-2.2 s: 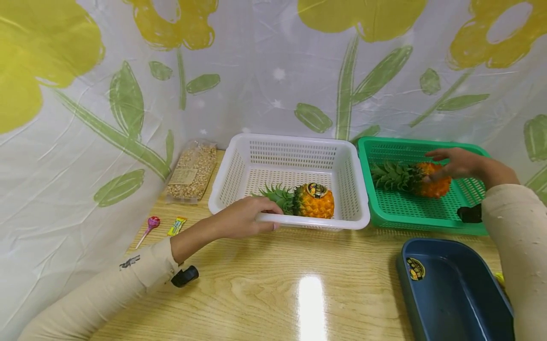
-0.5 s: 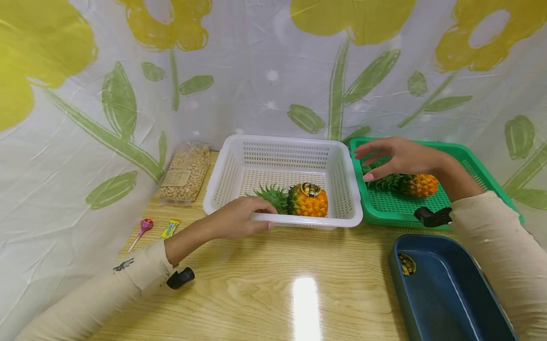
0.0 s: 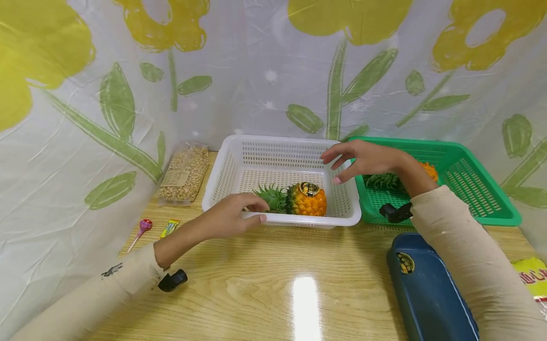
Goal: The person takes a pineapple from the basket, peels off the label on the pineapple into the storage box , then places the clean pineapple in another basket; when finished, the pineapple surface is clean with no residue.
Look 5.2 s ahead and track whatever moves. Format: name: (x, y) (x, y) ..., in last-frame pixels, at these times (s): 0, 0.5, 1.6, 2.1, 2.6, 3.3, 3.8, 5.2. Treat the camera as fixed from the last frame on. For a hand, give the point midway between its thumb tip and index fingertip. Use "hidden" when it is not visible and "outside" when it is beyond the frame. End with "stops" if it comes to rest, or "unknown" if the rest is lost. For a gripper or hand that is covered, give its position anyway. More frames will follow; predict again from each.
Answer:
pineapple with green crown: (296, 201) (296, 201) (296, 201) (295, 201) (296, 200) (299, 191) (303, 184) (314, 213)
round black and gold label: (309, 189) (309, 189) (309, 189) (306, 187) (307, 186) (310, 177) (317, 170) (339, 199)
left hand: (262, 214) (238, 194) (218, 186) stops
right hand: (319, 169) (299, 176) (288, 192) (292, 195) (292, 196) (296, 185) (300, 179) (316, 204)

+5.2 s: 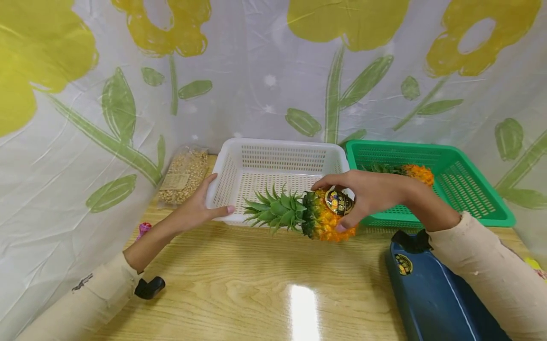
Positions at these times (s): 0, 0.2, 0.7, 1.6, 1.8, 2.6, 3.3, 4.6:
pineapple with green crown: (314, 214) (315, 226) (315, 256) (307, 273) (306, 274) (304, 273) (303, 271) hidden
round black and gold label: (338, 201) (341, 213) (342, 244) (330, 266) (328, 268) (324, 266) (321, 262) (319, 256)
left hand: (219, 189) (218, 189) (220, 189) (222, 183) (231, 189) (275, 237) (292, 261) unknown
right hand: (315, 206) (317, 217) (318, 246) (310, 266) (309, 267) (306, 264) (306, 263) (307, 253)

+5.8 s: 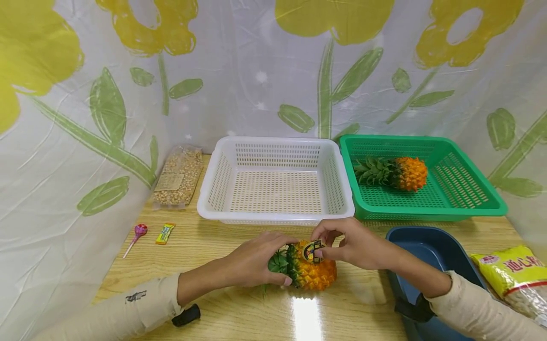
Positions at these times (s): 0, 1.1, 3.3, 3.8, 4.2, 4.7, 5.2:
round black and gold label: (314, 251) (367, 243) (413, 287) stops
right hand: (307, 249) (361, 239) (405, 276) (398, 258) (378, 252) (343, 248) (315, 247)

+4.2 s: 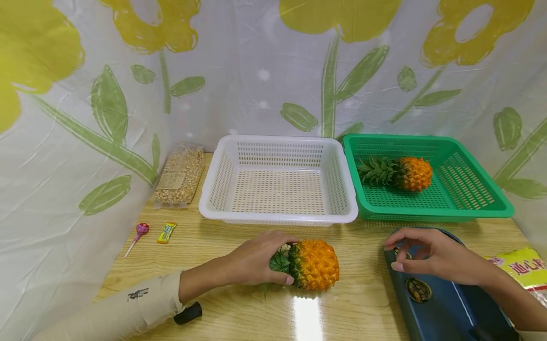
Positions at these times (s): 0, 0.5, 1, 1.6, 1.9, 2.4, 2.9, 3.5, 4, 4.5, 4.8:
pineapple with green crown: (303, 264) (303, 265) (302, 264) (301, 263) (300, 263) (299, 263) (304, 261) (323, 253) (350, 235) (375, 206) (389, 192)
left hand: (291, 258) (290, 258) (290, 258) (290, 257) (289, 258) (289, 258) (287, 255) (274, 220) (264, 207) (264, 214) (263, 217)
right hand: (382, 253) (347, 249) (318, 248) (297, 254) (292, 260) (295, 260) (300, 259) (321, 247) (346, 229) (370, 201) (384, 189)

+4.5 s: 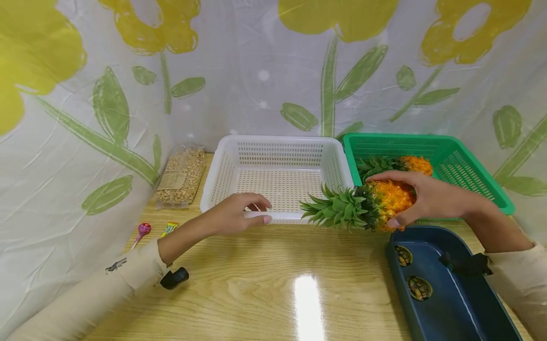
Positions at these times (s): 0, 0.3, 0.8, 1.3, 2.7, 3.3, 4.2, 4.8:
pineapple with green crown: (375, 205) (389, 191) (408, 181) (423, 174) (418, 186) stops
right hand: (370, 200) (384, 188) (403, 176) (416, 167) (415, 177) stops

